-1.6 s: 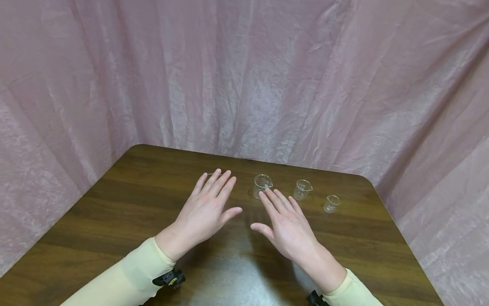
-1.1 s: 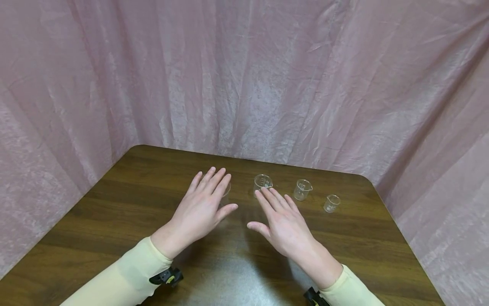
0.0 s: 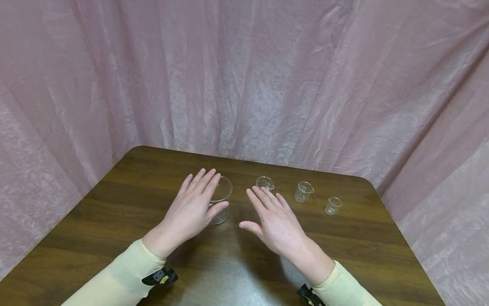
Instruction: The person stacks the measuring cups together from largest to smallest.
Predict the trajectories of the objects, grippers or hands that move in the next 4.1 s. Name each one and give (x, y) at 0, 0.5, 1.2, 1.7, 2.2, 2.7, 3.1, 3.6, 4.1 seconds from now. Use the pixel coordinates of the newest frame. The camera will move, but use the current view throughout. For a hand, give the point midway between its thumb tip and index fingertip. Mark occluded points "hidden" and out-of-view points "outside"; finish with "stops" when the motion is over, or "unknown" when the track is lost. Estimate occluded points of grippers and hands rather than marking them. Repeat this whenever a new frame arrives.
large glass beaker: (215, 199) (215, 199) (215, 199) (216, 200) (219, 201) (225, 202) (229, 203) (234, 203) (237, 205)
left hand: (221, 189) (217, 187) (214, 187) (214, 187) (217, 188) (224, 189) (228, 189) (233, 190) (236, 192)
right hand: (242, 207) (237, 206) (231, 204) (227, 205) (230, 207) (237, 208) (241, 209) (246, 210) (250, 211)

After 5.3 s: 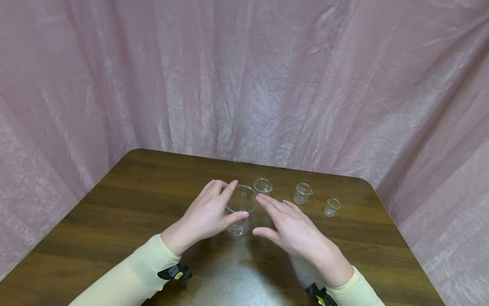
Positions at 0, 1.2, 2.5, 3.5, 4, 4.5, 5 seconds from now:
right hand: (253, 213) (256, 214) (257, 215) (258, 214) (264, 206) (266, 197) (268, 192)

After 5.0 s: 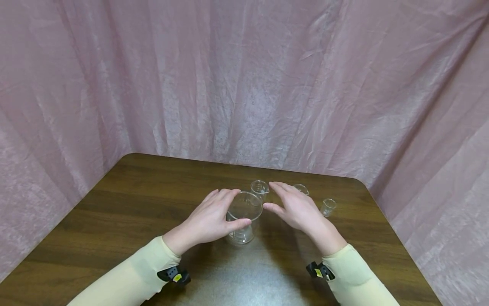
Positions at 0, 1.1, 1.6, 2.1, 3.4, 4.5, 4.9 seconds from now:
right hand: (265, 193) (260, 187) stops

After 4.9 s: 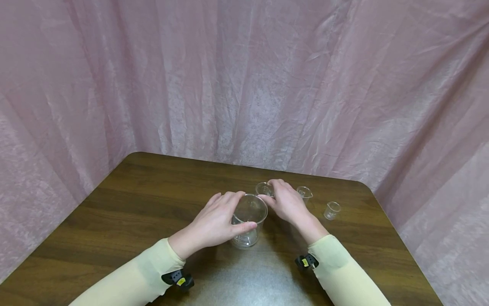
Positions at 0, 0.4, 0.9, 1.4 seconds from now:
medium glass beaker: (264, 194) (267, 193) (271, 193) (275, 192)
right hand: (261, 190) (265, 189) (269, 189) (273, 187)

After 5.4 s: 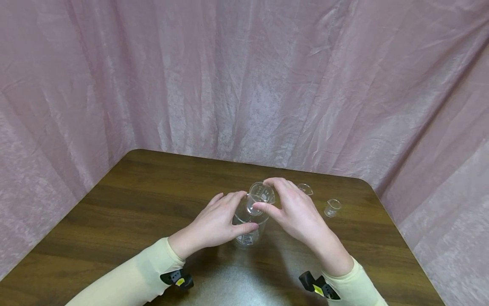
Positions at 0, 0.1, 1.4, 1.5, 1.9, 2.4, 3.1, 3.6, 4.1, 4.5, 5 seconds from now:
medium glass beaker: (261, 198) (260, 199) (256, 203) (256, 204) (255, 206) (253, 208) (253, 211) (251, 212) (250, 213) (250, 214) (247, 217)
right hand: (257, 194) (256, 195) (252, 199) (252, 199) (252, 201) (251, 203) (249, 206) (248, 207) (246, 208) stops

